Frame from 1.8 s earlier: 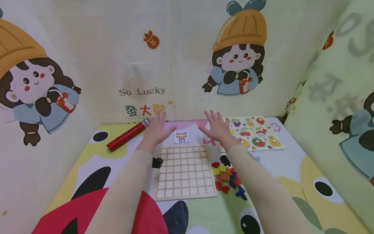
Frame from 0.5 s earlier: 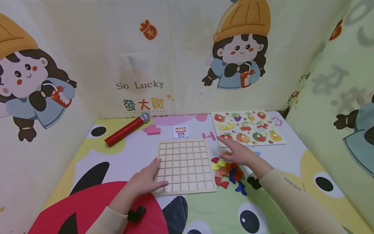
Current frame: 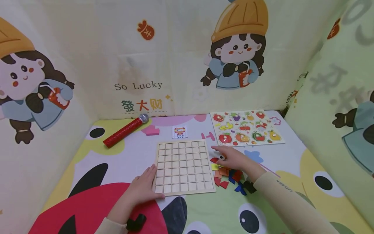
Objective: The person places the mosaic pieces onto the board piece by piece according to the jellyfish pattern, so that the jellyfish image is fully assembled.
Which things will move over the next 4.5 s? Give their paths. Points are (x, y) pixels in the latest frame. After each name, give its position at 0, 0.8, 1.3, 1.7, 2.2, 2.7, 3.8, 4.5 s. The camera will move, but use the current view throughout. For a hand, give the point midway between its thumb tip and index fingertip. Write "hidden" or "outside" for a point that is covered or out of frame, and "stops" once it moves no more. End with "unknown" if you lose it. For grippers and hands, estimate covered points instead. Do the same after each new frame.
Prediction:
red quarter-circle mosaic piece: (214, 160) (214, 159) (214, 159) (214, 158) (215, 154) (204, 147) (197, 146) (196, 147)
right hand: (213, 156) (213, 160) (213, 161) (212, 161) (213, 158) (201, 150) (194, 149) (194, 149)

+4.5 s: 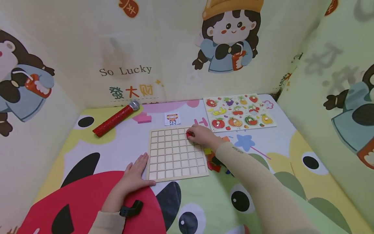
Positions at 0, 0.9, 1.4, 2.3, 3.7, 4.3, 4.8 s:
right hand: (187, 137) (187, 137) (186, 136) (187, 137) (188, 136) (195, 130) (218, 134)

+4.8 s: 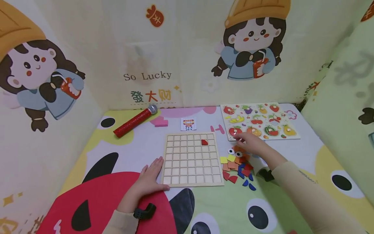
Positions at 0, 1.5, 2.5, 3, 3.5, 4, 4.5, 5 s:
orange square mosaic piece: hidden (243, 148) (216, 134) (200, 135) (199, 138) stops
right hand: (235, 142) (245, 149) (217, 136) (200, 136) (199, 138) stops

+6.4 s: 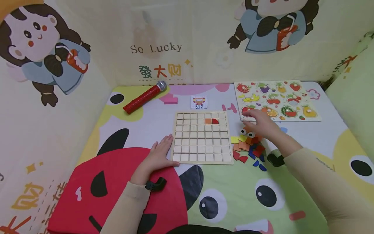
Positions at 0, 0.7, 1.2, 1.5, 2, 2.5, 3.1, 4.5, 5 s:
orange square mosaic piece: (248, 129) (248, 129) (248, 129) (248, 129) (250, 129) (251, 127) (231, 118) (201, 121) (201, 122)
right hand: (243, 119) (249, 129) (250, 128) (250, 129) (252, 129) (252, 129) (232, 119) (201, 121) (202, 122)

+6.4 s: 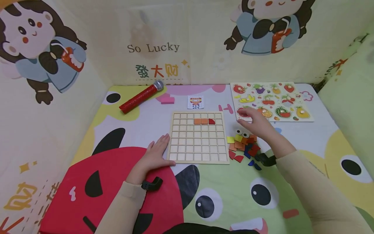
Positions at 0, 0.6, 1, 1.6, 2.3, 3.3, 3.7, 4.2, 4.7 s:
orange square mosaic piece: (253, 137) (253, 137) (253, 137) (253, 137) (253, 126) (201, 114) (195, 116) (190, 117) (190, 121)
right hand: (237, 117) (255, 131) (257, 137) (256, 139) (255, 129) (202, 115) (195, 115) (191, 118) (192, 121)

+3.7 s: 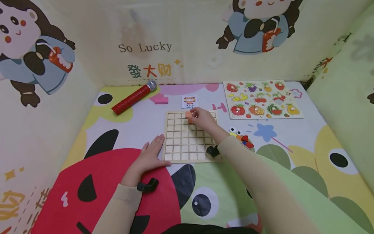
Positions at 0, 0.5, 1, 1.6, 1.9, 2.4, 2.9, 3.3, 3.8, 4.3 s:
right hand: (189, 115) (186, 118) (187, 120) (186, 121) (186, 121) (185, 121) (185, 118) (200, 109) (247, 119) (248, 128)

